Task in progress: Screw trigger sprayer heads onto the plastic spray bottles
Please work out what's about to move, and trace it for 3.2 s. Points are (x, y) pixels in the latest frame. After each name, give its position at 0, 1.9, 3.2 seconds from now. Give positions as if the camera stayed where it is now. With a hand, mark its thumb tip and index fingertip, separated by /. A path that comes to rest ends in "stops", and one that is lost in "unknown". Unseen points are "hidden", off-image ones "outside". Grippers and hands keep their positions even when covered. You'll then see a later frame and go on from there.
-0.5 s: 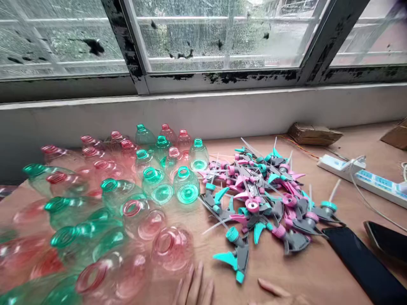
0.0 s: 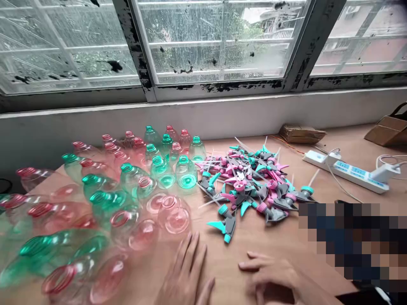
translucent pink spray bottle: (174, 215) (198, 261) (185, 240)
left hand: (203, 276)/(205, 244) (213, 270)/(194, 236) (197, 264)/(168, 229)

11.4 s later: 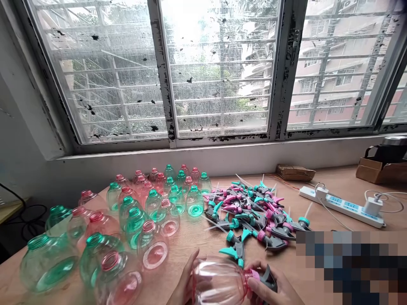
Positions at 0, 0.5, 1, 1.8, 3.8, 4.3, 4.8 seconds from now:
left hand: (194, 262)/(201, 250) (189, 259)/(200, 248) (190, 256)/(201, 245) (188, 255)/(201, 247) (194, 269)/(201, 244) (191, 269)/(202, 249) (193, 262)/(203, 240)

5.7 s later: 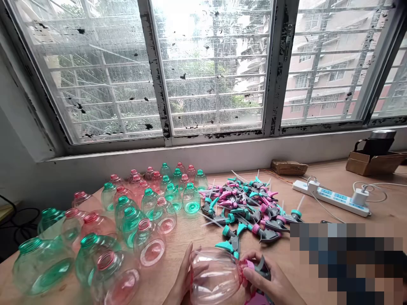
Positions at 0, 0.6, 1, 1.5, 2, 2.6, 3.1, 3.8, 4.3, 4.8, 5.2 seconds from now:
left hand: (195, 276)/(196, 239) (197, 281)/(200, 246) outside/(192, 248) outside/(191, 248) outside/(191, 249) outside/(191, 248) outside/(192, 248) outside/(194, 247) (201, 304)/(193, 249) outside/(195, 250) outside/(193, 248)

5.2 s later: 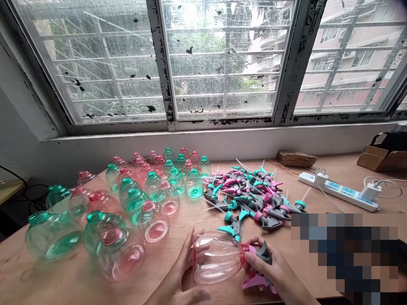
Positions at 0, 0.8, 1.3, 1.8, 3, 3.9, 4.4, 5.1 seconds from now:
left hand: (207, 295)/(195, 230) (206, 284)/(196, 230) (206, 289)/(196, 232) (208, 289)/(195, 229) (207, 284)/(195, 228) (204, 282)/(195, 230) (207, 285)/(197, 230) (207, 285)/(193, 228)

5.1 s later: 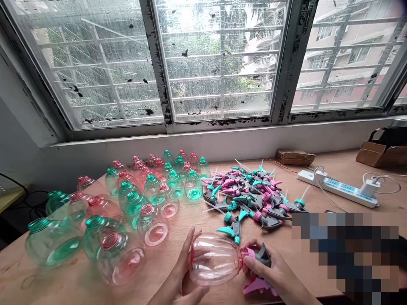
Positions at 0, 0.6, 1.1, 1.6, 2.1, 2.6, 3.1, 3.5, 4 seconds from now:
left hand: (206, 287)/(192, 231) (206, 288)/(192, 232) (205, 282)/(194, 231) (201, 276)/(190, 229) (201, 277)/(191, 230) (201, 277)/(192, 230) (206, 296)/(193, 232) (207, 289)/(196, 233) (202, 284)/(195, 232)

